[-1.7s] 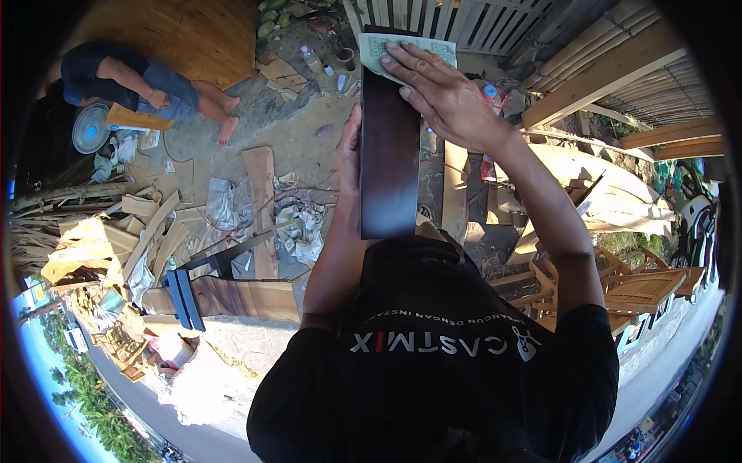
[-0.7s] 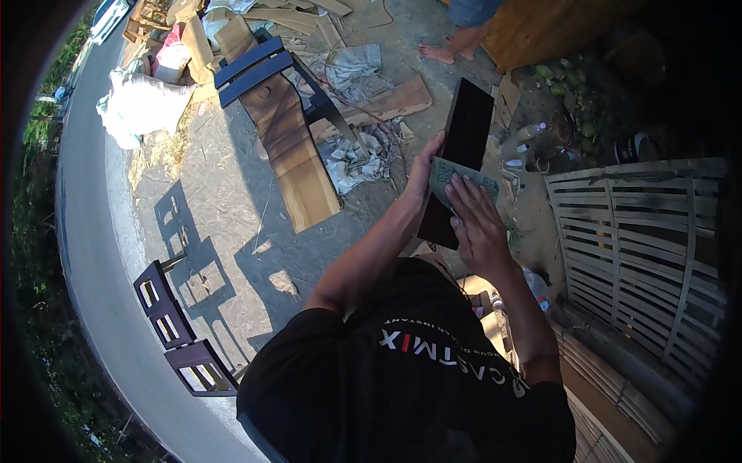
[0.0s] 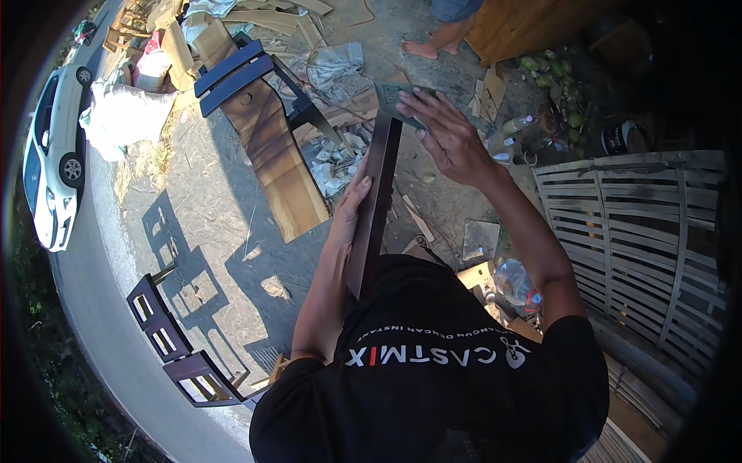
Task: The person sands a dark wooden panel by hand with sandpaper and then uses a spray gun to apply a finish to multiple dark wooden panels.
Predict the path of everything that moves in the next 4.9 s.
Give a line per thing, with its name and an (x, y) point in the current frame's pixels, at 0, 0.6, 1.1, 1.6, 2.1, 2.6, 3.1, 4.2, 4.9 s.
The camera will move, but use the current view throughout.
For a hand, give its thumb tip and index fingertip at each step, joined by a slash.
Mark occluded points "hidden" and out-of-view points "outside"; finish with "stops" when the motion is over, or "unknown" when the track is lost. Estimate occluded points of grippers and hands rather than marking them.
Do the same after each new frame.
dark wooden panel: (374, 203) (290, 129) (271, 131) (242, 110) (245, 128) (270, 119) (252, 98) (277, 116) (261, 108)
green sandpaper sheet: (403, 103) (294, 240) (305, 167) (270, 129) (285, 163) (322, 81) (323, 163) (292, 38) (289, 171)
left hand: (365, 178)/(368, 155) (278, 116)/(291, 115) (251, 120)/(274, 106) (228, 133)/(266, 103) (208, 136)/(236, 108) (234, 112)/(256, 90) (248, 90)/(256, 80) (241, 108)/(281, 97) (235, 110)/(271, 98)
right hand: (423, 133)/(406, 106) (339, 242)/(304, 226) (329, 169)/(313, 161) (269, 158)/(255, 131) (297, 189)/(275, 169) (323, 117)/(318, 82) (350, 169)/(334, 135) (297, 97)/(272, 48) (309, 194)/(283, 173)

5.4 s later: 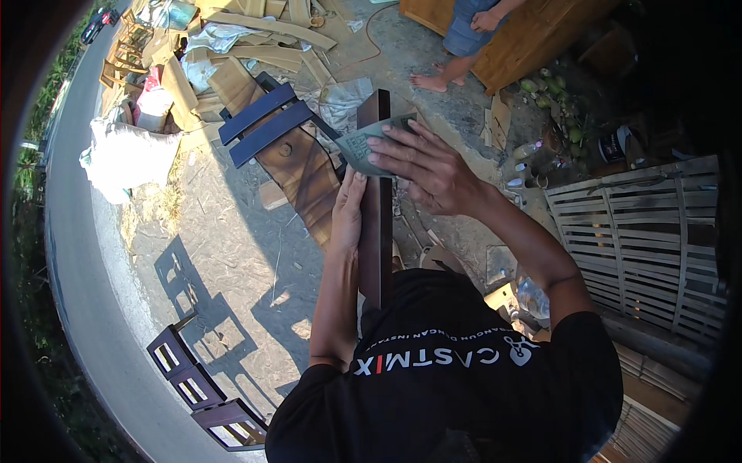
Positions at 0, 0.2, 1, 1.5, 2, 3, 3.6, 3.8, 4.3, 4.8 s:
dark wooden panel: (374, 199) (380, 200) (375, 181) (381, 182) (358, 171) (312, 171) (313, 161) (306, 160) (310, 183) hidden
green sandpaper sheet: (374, 147) (396, 90) (372, 216) (381, 203) (364, 279) (447, 216) (493, 258) (497, 275) (511, 306) (469, 369)
left hand: (359, 171)/(362, 149) (363, 170)/(370, 152) (337, 179)/(379, 156) (351, 177)/(381, 164) (329, 158)/(361, 137) (295, 173)/(304, 159) (307, 156)/(295, 149) (304, 165)/(291, 153) (365, 187)/(362, 174) (493, 242)/(501, 240)
right hand: (405, 175)/(376, 153) (408, 124)/(387, 94) (394, 237)/(370, 217) (395, 228)/(374, 205) (396, 302)/(365, 284) (461, 217)/(463, 230) (505, 249)/(496, 251) (513, 270)/(504, 269) (520, 311)/(512, 307) (471, 375)/(469, 371)

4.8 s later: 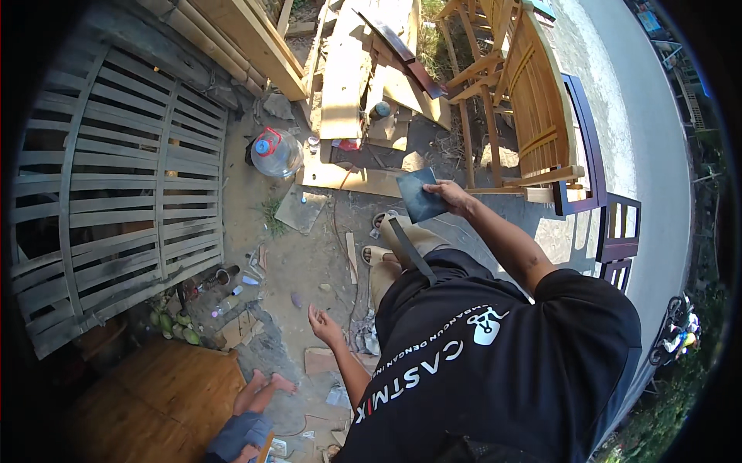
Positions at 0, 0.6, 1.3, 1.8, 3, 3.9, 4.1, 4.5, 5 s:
green sandpaper sheet: (422, 194) (454, 94) (419, 91) (387, 89) (520, 176) (412, 301) (363, 294) (247, 306) (234, 340)
dark wooden panel: (385, 35) (385, 35) (389, 27) (360, 60) (466, 211) (399, 291) (369, 297) (322, 342) (331, 355)
left hand: (322, 313)/(311, 305) (353, 272)/(349, 269) (367, 269)/(365, 264) (324, 103)/(330, 106) (435, 182)/(468, 179) (349, 276)/(396, 249) (318, 285)/(362, 257) (272, 334)/(293, 304) (296, 366)/(302, 329)
right hand: (425, 187)/(422, 189) (449, 100)/(455, 95) (401, 60)/(418, 56) (372, 98)/(385, 99) (494, 238)/(487, 209) (438, 318)/(405, 321) (397, 314)/(360, 322) (290, 321)/(249, 318) (273, 343)/(242, 354)

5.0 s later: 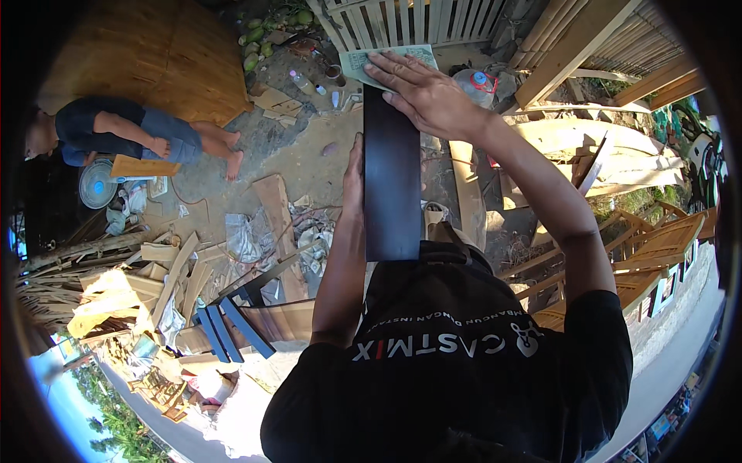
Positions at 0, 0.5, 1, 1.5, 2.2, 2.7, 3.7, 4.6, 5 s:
green sandpaper sheet: (386, 66) (348, 42) (357, 156) (373, 234) (304, 126) (309, 100) (361, 143) (356, 236) (364, 153)
dark wooden panel: (392, 168) (363, 182) (282, 185) (271, 187) (334, 191) (346, 208) (353, 195) (334, 172) (342, 170)
left hand: (349, 138)/(402, 135) (322, 173)/(372, 159) (249, 201)/(294, 165) (245, 211)/(285, 163) (300, 177)/(316, 160) (307, 175)/(332, 164) (313, 185)/(346, 157) (305, 158)/(341, 132) (301, 167)/(338, 133)
right hand: (389, 106)/(367, 75) (354, 99)/(329, 68) (392, 201)/(352, 170) (404, 245)/(367, 233) (344, 163)/(294, 145) (339, 136)/(295, 118) (378, 194)/(344, 175) (390, 259)/(350, 249) (395, 182)/(356, 166)

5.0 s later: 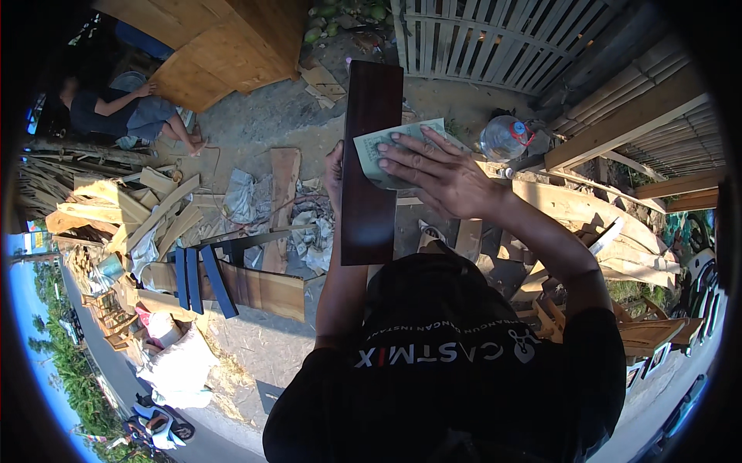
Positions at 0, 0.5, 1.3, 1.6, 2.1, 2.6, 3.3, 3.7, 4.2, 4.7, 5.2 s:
green sandpaper sheet: (398, 153) (388, 265) (385, 193) (419, 92) (468, 178) (414, 123) (416, 120) (393, 58) (387, 34) (398, 224) (392, 113)
dark wooden panel: (371, 162) (355, 163) (373, 172) (378, 166) (350, 151) (358, 161) (358, 157) (368, 162) (379, 170) (351, 143) (386, 162)
left hand: (335, 145)/(379, 127) (324, 141)/(366, 121) (337, 157)/(377, 140) (341, 149)/(379, 130) (339, 146)/(338, 121) (375, 166)/(363, 146) (368, 155)/(356, 145) (339, 128)/(362, 123) (356, 139)/(378, 133) (327, 122)/(349, 119) (359, 116)/(384, 118)
right hand: (416, 189)/(387, 161) (417, 284)/(379, 266) (403, 217)/(373, 196) (423, 127)/(401, 91) (477, 209)/(460, 175) (438, 179)/(406, 126) (444, 164)/(419, 117) (410, 115)/(388, 71) (412, 84)/(389, 47) (433, 266)/(393, 234) (417, 163)/(386, 129)

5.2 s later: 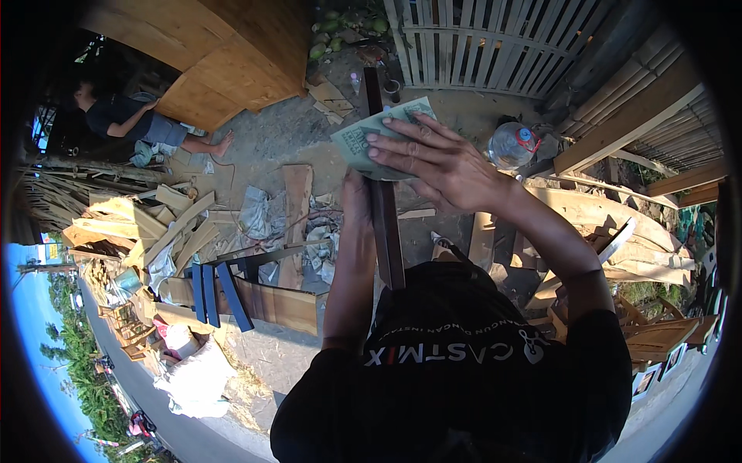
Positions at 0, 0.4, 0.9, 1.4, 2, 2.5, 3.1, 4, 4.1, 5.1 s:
green sandpaper sheet: (383, 140) (379, 188) (420, 183) (381, 200) (403, 68) (403, 264) (391, 225) (361, 99) (358, 114) (371, 119)
dark wooden panel: (383, 185) (369, 170) (348, 174) (379, 185) (382, 186) (342, 167) (327, 157) (380, 199) (382, 196) (387, 177)
left hand: (354, 143)/(378, 143) (345, 147)/(368, 143) (310, 149)/(357, 123) (344, 162)/(388, 149) (351, 162)/(392, 146) (308, 169)/(344, 123) (295, 160)/(325, 114) (328, 141)/(352, 133) (329, 140)/(352, 129) (313, 141)/(357, 116)
right hand: (411, 186)/(377, 156) (401, 230)/(370, 201) (432, 233)/(405, 196) (400, 222)/(372, 196) (409, 108)/(395, 76) (447, 281)/(419, 259) (415, 256)/(386, 235) (400, 149)/(365, 116) (392, 154)/(355, 123) (380, 159)/(356, 130)

